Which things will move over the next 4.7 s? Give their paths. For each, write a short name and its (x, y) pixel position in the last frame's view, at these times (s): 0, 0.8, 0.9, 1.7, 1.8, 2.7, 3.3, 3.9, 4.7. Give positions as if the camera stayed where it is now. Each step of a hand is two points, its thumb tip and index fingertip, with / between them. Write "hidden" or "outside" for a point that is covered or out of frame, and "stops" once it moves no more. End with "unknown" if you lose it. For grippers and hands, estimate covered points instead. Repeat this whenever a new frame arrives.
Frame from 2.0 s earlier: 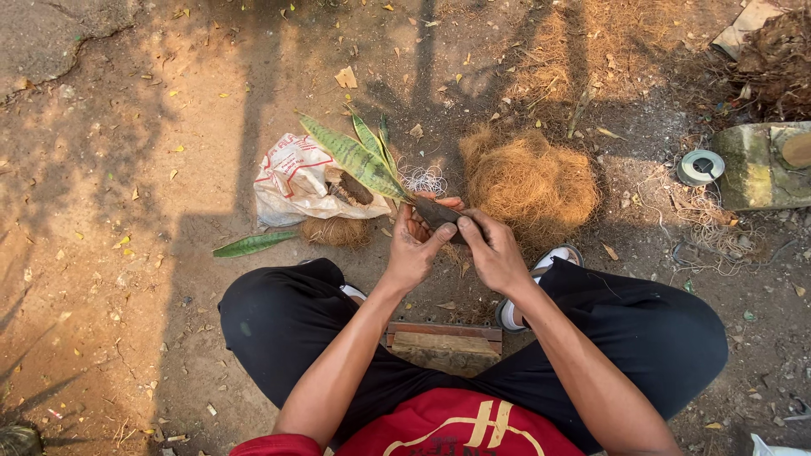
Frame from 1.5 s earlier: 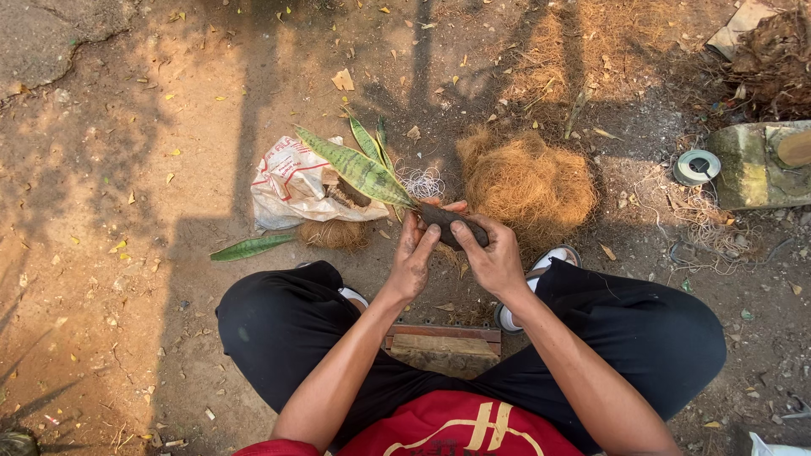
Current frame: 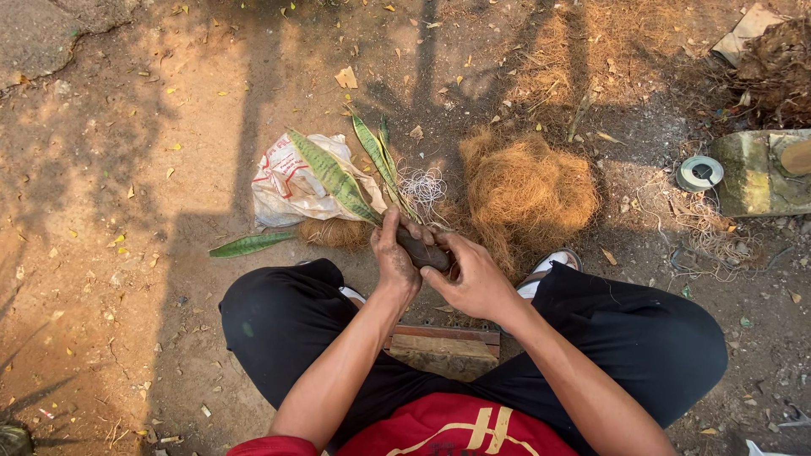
snake plant leaf with mud-packed base: (362, 208) (359, 207) (356, 207) (371, 219) (377, 217) (387, 211) (388, 208) (392, 195) (356, 209)
left hand: (394, 207)/(403, 224) (381, 208)/(394, 223) (380, 206)/(393, 219) (421, 219)/(429, 223) (424, 221)/(435, 226) (443, 230)/(447, 211) (436, 233)/(450, 217) (426, 222)/(440, 224) (395, 204)/(399, 226)
right hand: (428, 274)/(438, 242) (420, 276)/(428, 242) (419, 275)/(430, 233) (432, 269)/(446, 243) (432, 262)/(441, 240) (446, 247)/(457, 230) (439, 253)/(448, 241) (443, 255)/(439, 253) (435, 262)/(436, 243)

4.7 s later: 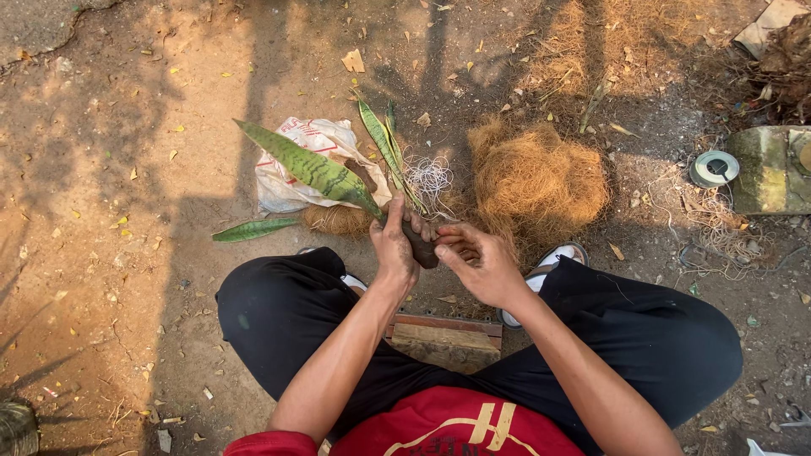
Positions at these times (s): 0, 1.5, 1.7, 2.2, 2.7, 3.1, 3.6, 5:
left hand: (400, 193)/(403, 216) (392, 194)/(404, 218) (388, 195)/(401, 218) (386, 199)/(401, 219) (386, 204)/(402, 220) (382, 202)/(399, 220) (391, 203)/(405, 221) (396, 202)/(408, 221)
right hand: (440, 253)/(441, 233) (431, 282)/(442, 247) (432, 273)/(437, 245) (434, 263)/(434, 243) (432, 269)/(441, 236) (446, 289)/(431, 250) (448, 292)/(447, 257) (436, 284)/(446, 259)

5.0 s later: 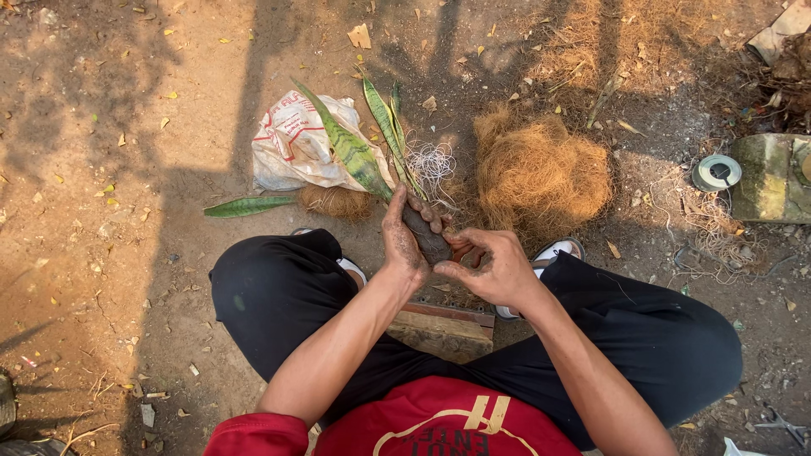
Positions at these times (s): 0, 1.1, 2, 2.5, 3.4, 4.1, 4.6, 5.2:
snake plant leaf with mud-packed base: (376, 182) (382, 180) (385, 180) (390, 178) (391, 179) (396, 181) (399, 181) (377, 185)
left hand: (401, 186)/(412, 207) (403, 189)/(417, 208) (407, 188)/(420, 210) (411, 188)/(425, 211) (413, 188)/(425, 211) (419, 189)/(430, 213) (423, 189)/(432, 213) (400, 186)/(417, 206)
right hand: (439, 274)/(450, 248) (445, 274)/(445, 245) (444, 274)/(449, 246) (456, 266)/(463, 249) (444, 262)/(459, 256) (444, 261)/(455, 271) (441, 267)/(446, 266) (439, 265)/(451, 228)

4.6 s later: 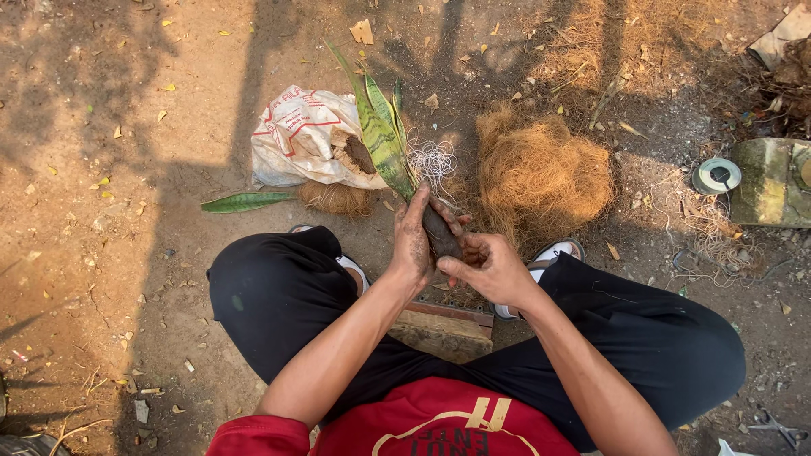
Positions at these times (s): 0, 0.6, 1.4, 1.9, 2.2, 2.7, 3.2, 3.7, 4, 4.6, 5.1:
snake plant leaf with mud-packed base: (400, 177) (377, 182) (376, 183) (374, 179) (367, 180) (378, 181) (386, 175) (423, 175) (426, 189) (434, 190) (441, 190)
left hand: (425, 186)/(433, 211) (401, 183)/(418, 204) (404, 183)/(418, 205) (401, 184)/(415, 206) (391, 181)/(404, 202) (402, 182)/(413, 205) (411, 185)/(421, 207) (439, 194)/(465, 197) (460, 211)/(479, 196) (471, 217)/(480, 202) (470, 225)/(463, 205)
right hand: (442, 266)/(446, 265) (440, 264)/(452, 226) (449, 251)/(450, 235) (445, 250)/(441, 240) (445, 280)/(444, 227) (446, 281)/(449, 240) (449, 263)/(450, 244) (449, 271)/(464, 221) (464, 242)/(489, 211) (481, 249)/(483, 209) (460, 242)/(471, 212)

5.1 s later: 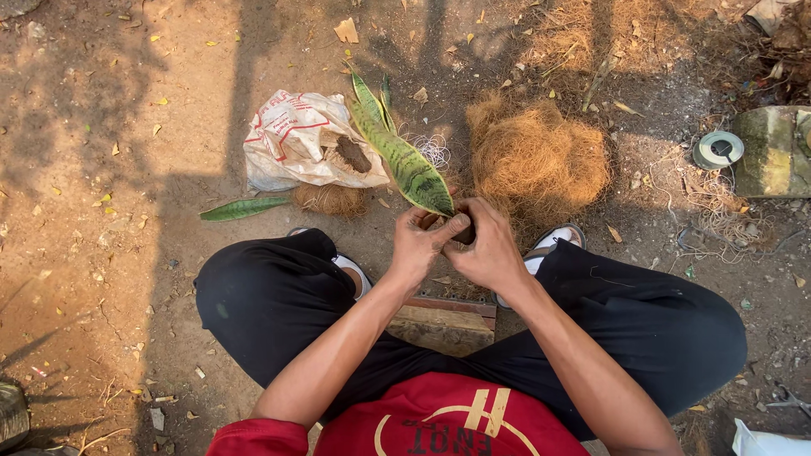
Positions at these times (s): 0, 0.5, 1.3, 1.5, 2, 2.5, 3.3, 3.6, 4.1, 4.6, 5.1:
snake plant leaf with mud-packed base: (428, 190) (479, 185) (483, 166) (484, 172) (471, 168) (475, 170) (464, 182) (456, 186) (442, 193) (406, 184) (383, 184)
left hand: (459, 223)/(452, 203) (421, 188)/(442, 186) (433, 196)/(450, 204) (435, 200)/(454, 201) (429, 196)/(464, 241) (434, 207)/(466, 230) (480, 229)/(475, 236) (469, 235)/(471, 230) (465, 221)/(468, 232) (436, 196)/(446, 209) (417, 191)/(431, 206)
right hand: (450, 241)/(459, 210) (452, 219)/(458, 230) (481, 202)/(459, 204) (459, 209)/(454, 206) (458, 214)/(454, 214) (464, 211)/(461, 210) (464, 214)/(463, 211) (457, 221)/(468, 224) (467, 208)/(463, 202) (470, 208)/(458, 206) (433, 271)/(439, 223)

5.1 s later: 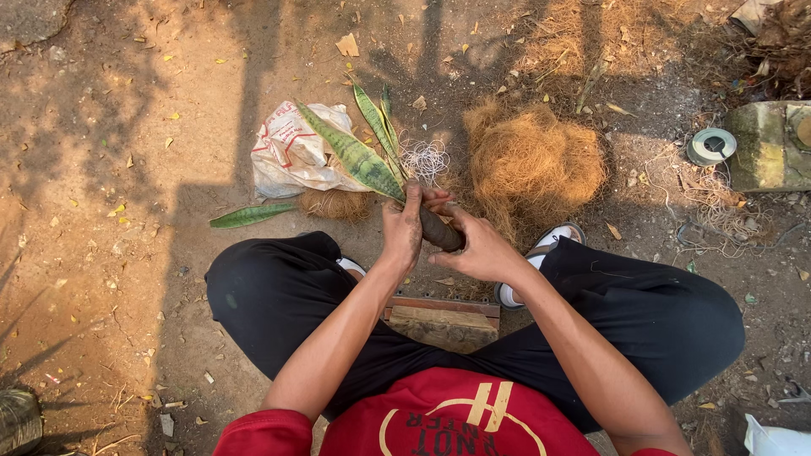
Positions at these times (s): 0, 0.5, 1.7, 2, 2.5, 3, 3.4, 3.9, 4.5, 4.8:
snake plant leaf with mud-packed base: (384, 180) (386, 193) (385, 189) (384, 184) (376, 191) (368, 187) stops
left hand: (415, 186)/(430, 201) (422, 181)/(449, 214) (438, 186)/(452, 213) (432, 193)/(446, 189) (407, 184)/(414, 205) (405, 183)/(407, 208) (397, 181)/(404, 205) (392, 183)/(401, 204) (396, 184)/(405, 206) (398, 183)/(408, 198)
right hand: (432, 262)/(438, 218) (438, 265)/(448, 250) (439, 259)/(447, 243) (439, 236)/(444, 223) (437, 233)/(443, 216) (432, 240)/(434, 233) (428, 248)/(434, 225) (438, 236)/(436, 230) (444, 236)/(437, 227) (451, 226)/(435, 211)

